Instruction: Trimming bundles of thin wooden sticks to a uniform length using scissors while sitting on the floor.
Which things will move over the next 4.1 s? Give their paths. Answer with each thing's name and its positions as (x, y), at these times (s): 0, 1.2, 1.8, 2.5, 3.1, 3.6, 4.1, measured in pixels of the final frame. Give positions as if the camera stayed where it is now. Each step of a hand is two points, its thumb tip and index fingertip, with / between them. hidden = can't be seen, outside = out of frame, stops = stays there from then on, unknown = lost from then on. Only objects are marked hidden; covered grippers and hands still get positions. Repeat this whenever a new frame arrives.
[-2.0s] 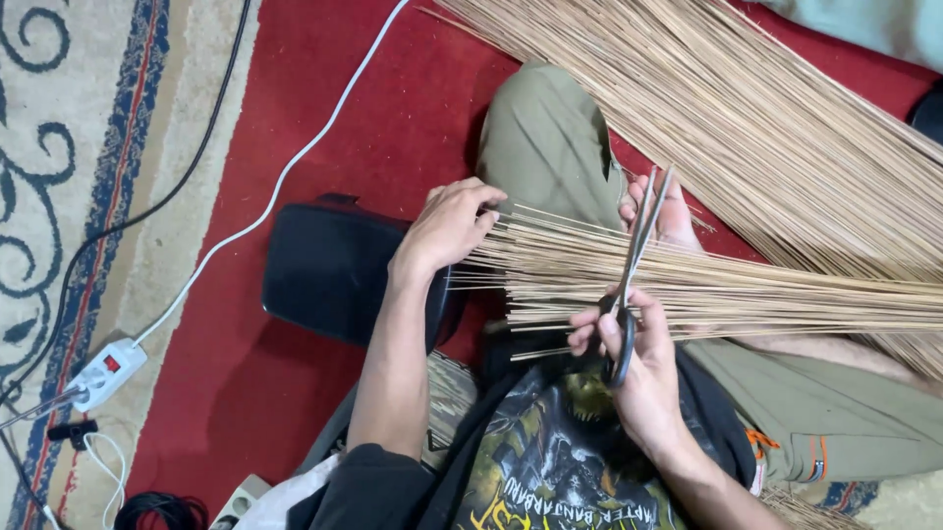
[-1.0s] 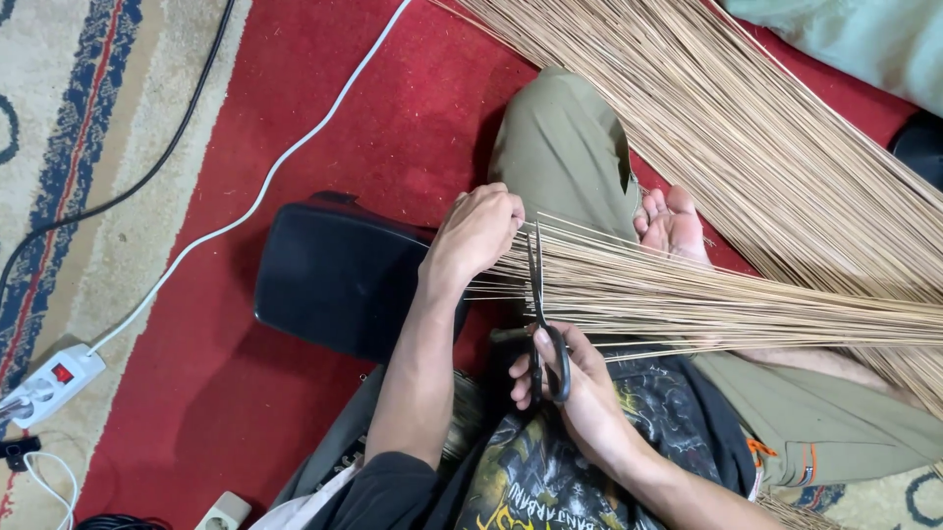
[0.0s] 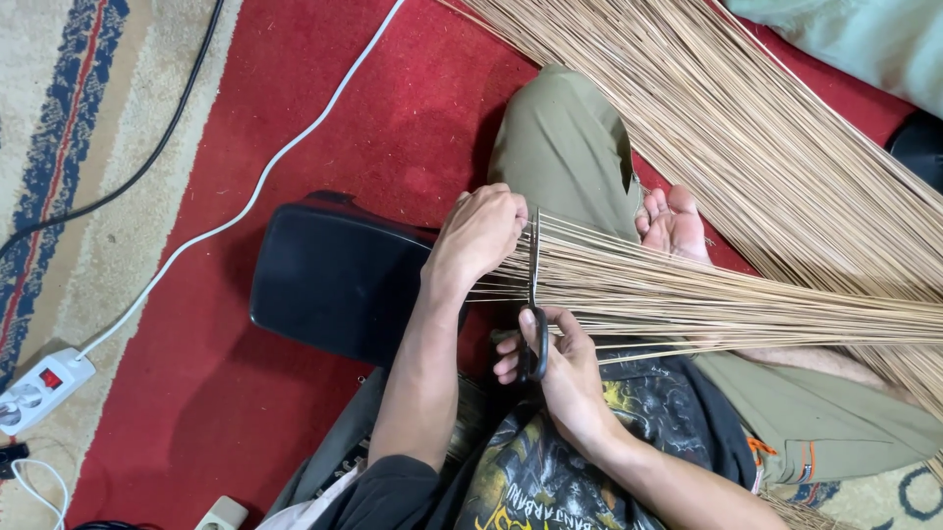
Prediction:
bundle of thin wooden sticks: (722, 306) (714, 305) (710, 306) (705, 307) (701, 307) stops
left hand: (511, 222)/(512, 229) (511, 221)/(511, 228) (511, 223)/(512, 229) (512, 229)/(516, 231) (506, 233)/(518, 234) (522, 241)/(516, 252) (510, 241)/(512, 250)

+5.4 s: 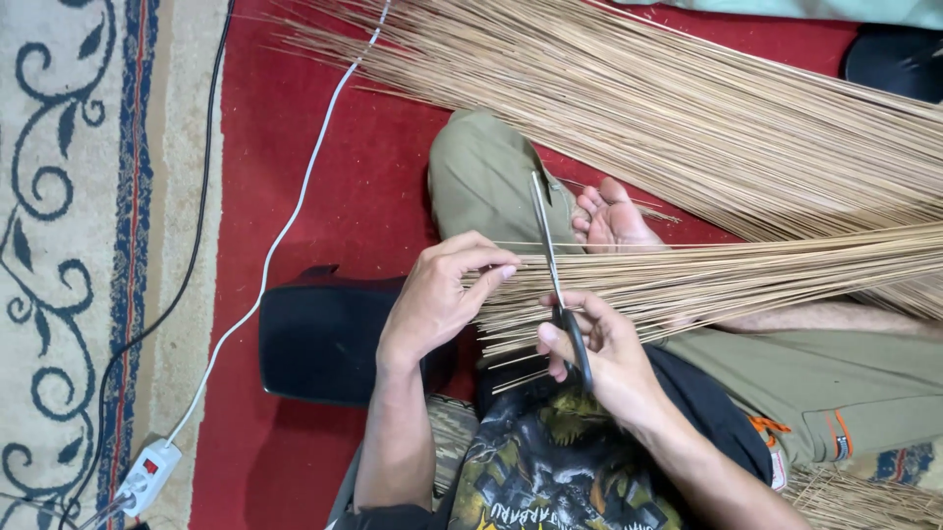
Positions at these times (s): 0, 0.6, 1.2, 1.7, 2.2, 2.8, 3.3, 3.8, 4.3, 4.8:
black-handled scissors: (561, 305) (707, 242) (702, 213) (655, 213) (653, 213) (696, 192) (640, 215) (559, 273) (500, 382) (497, 360)
bundle of thin wooden sticks: (710, 280) (710, 280) (710, 280) (710, 280) (710, 280) (710, 280) (710, 297) (726, 286) (739, 273) (747, 276)
left hand: (507, 271)/(521, 266) (664, 276)/(670, 274) (647, 241)/(644, 243) (633, 225)/(627, 235) (640, 225)/(636, 229) (624, 249)/(627, 231) (483, 277)/(489, 270) (460, 272)/(468, 271) (460, 262)/(465, 263) (459, 258)/(468, 260)
right hand: (545, 331)/(543, 300) (676, 280)/(702, 238) (695, 253)/(705, 220) (666, 245)/(666, 220) (663, 244)/(664, 219) (688, 226)/(699, 193) (620, 252)/(639, 215) (547, 305)/(555, 270) (497, 416)/(495, 396) (491, 378)/(489, 378)

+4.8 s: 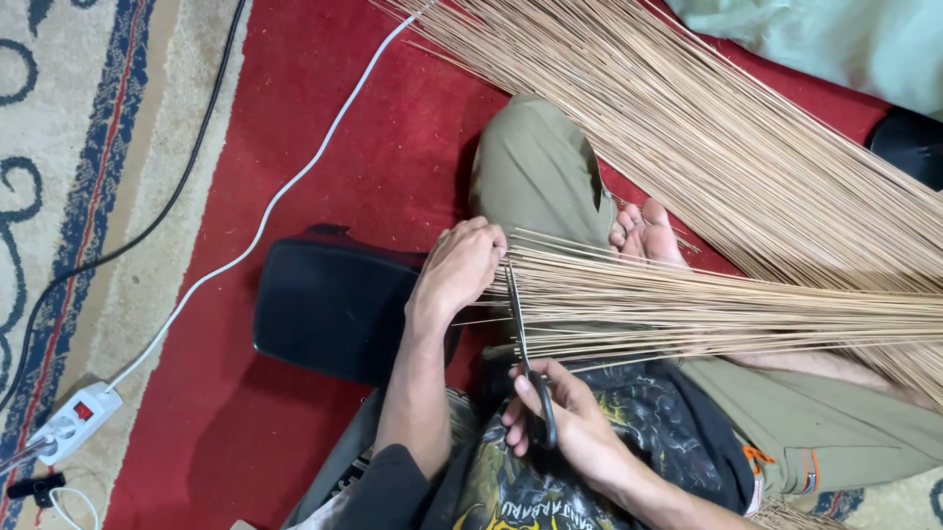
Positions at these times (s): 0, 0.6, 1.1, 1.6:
black-handled scissors: (525, 361) (529, 340) stops
right hand: (521, 378)/(510, 377) (523, 359)/(514, 360) (525, 348)/(516, 352) (525, 346)/(514, 354)

